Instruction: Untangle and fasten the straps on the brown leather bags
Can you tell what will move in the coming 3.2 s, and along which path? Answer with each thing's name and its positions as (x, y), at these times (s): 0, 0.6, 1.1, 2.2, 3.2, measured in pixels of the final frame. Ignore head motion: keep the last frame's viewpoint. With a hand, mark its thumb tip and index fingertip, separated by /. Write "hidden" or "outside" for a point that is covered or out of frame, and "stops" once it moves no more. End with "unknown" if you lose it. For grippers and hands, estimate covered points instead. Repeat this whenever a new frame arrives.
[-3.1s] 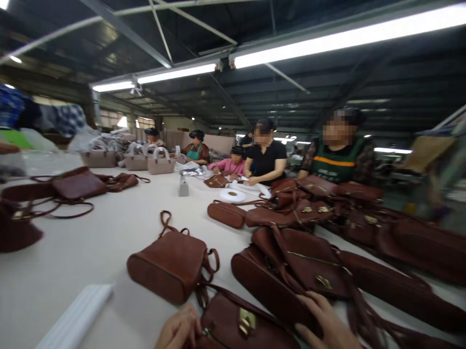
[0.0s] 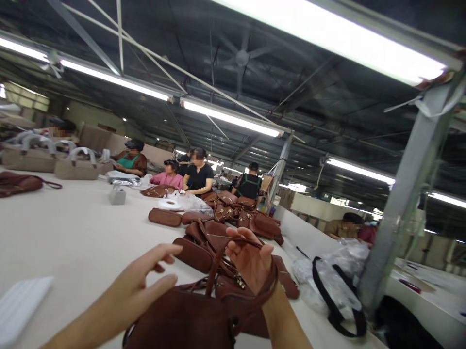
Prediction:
brown leather bag with long strap: (182, 322) (221, 309) hidden (221, 328) (216, 310)
left hand: (175, 278)/(183, 258) (189, 218)/(187, 217) (161, 220)/(164, 219) (167, 215)/(185, 205) (202, 192)/(197, 205)
right hand: (268, 245)/(241, 231) (283, 242)/(247, 229) unknown

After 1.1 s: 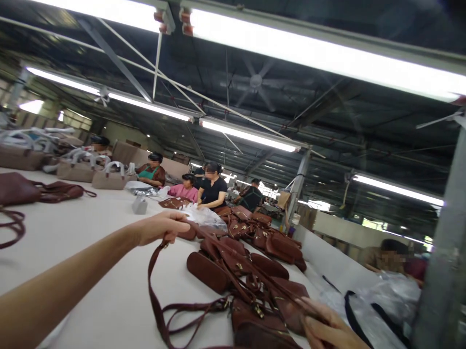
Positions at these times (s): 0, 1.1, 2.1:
brown leather bag with long strap: hidden outside (246, 347)
left hand: (187, 233)/(189, 232) (197, 229)/(211, 221) (226, 209)/(220, 221)

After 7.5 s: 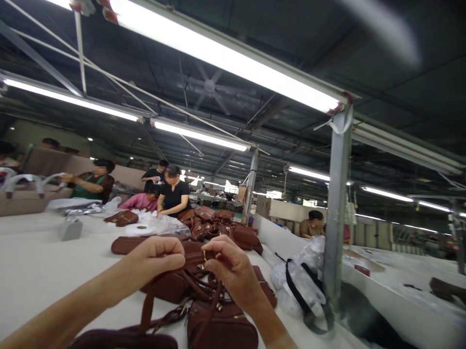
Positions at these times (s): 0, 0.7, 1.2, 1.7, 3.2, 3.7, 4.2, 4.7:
brown leather bag with long strap: (124, 340) (125, 342) (124, 337) (118, 343) (145, 336) outside outside (116, 347)
left hand: (186, 259)/(174, 267) (182, 275)/(169, 286) (179, 274)/(176, 278) (179, 275)/(169, 285) (102, 312)/(108, 311) (150, 271)/(144, 281) (154, 274)/(151, 282) (122, 317)/(124, 320)
right hand: (205, 265)/(202, 254) (190, 280)/(191, 266) (190, 271)/(189, 260) (203, 264)/(201, 255) (252, 249)/(252, 246) (235, 251)/(239, 253) (166, 280)/(168, 283) (203, 250)/(212, 254)

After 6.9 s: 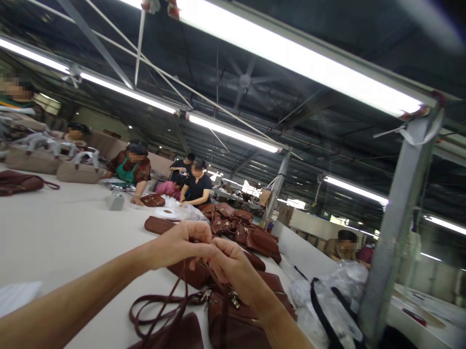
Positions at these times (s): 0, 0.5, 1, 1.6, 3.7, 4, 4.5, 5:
brown leather bag with long strap: (171, 335) (133, 343) outside outside (160, 316) (165, 329) (155, 327) (177, 323)
left hand: (216, 252)/(206, 252) (168, 266)/(156, 258) (183, 293)/(180, 287) (196, 291)/(192, 279) (175, 279)/(179, 300) (160, 311)/(179, 302) (168, 319)/(188, 299) (192, 286)/(185, 301)
right hand: (207, 245)/(209, 263) (256, 251)/(266, 271) (268, 286)/(270, 295) (213, 278)/(229, 292) (218, 236)/(222, 244) (219, 230)/(226, 240) (206, 248)/(208, 261) (197, 266)/(198, 274)

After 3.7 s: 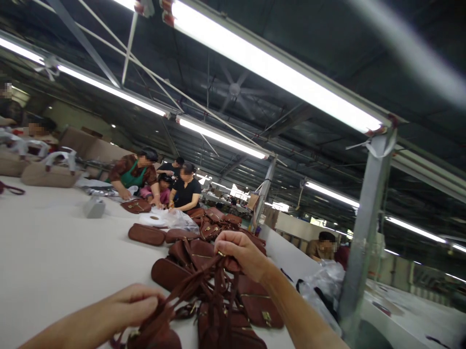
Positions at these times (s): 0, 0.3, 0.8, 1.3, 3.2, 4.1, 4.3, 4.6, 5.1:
brown leather bag with long strap: (151, 336) outside outside (169, 341) (172, 334) outside outside outside outside
left hand: (168, 294)/(171, 315) (153, 330)/(172, 318) (161, 338)/(181, 313) (184, 299)/(176, 316) (179, 303)/(185, 298) outside outside outside outside
right hand: (213, 245)/(216, 253) (213, 239)/(219, 248) (201, 258)/(202, 271) (189, 276)/(190, 285) (209, 259)/(221, 267) (235, 289)/(245, 303) (197, 337)/(194, 301) outside outside

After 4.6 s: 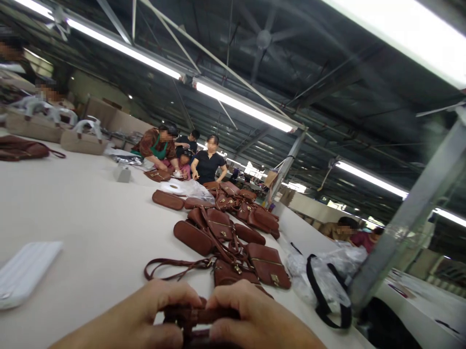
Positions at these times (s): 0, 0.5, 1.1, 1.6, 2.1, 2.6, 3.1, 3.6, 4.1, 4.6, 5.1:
brown leather bag with long strap: (197, 341) outside (139, 303) (148, 287) (171, 290) (165, 301) (180, 297) (182, 297) (176, 300) (174, 300) (184, 297)
left hand: (174, 347)/(201, 318) outside/(187, 317) (152, 252)/(144, 269) (158, 277)/(165, 269) (166, 272)/(171, 266) (162, 263)/(166, 250) (177, 259)/(179, 256) (188, 255)/(183, 249) (184, 262)/(184, 255) (184, 250)/(178, 257) (181, 255)/(176, 263)
right hand: (209, 329)/(205, 329) (201, 329)/(204, 336) (263, 311)/(250, 310) (275, 213)/(252, 236) (262, 217)/(254, 222) (256, 226)/(249, 230) (175, 273)/(198, 251) (189, 274)/(193, 273) (188, 271)/(187, 268) (186, 270)/(184, 262) (184, 271)/(180, 263)

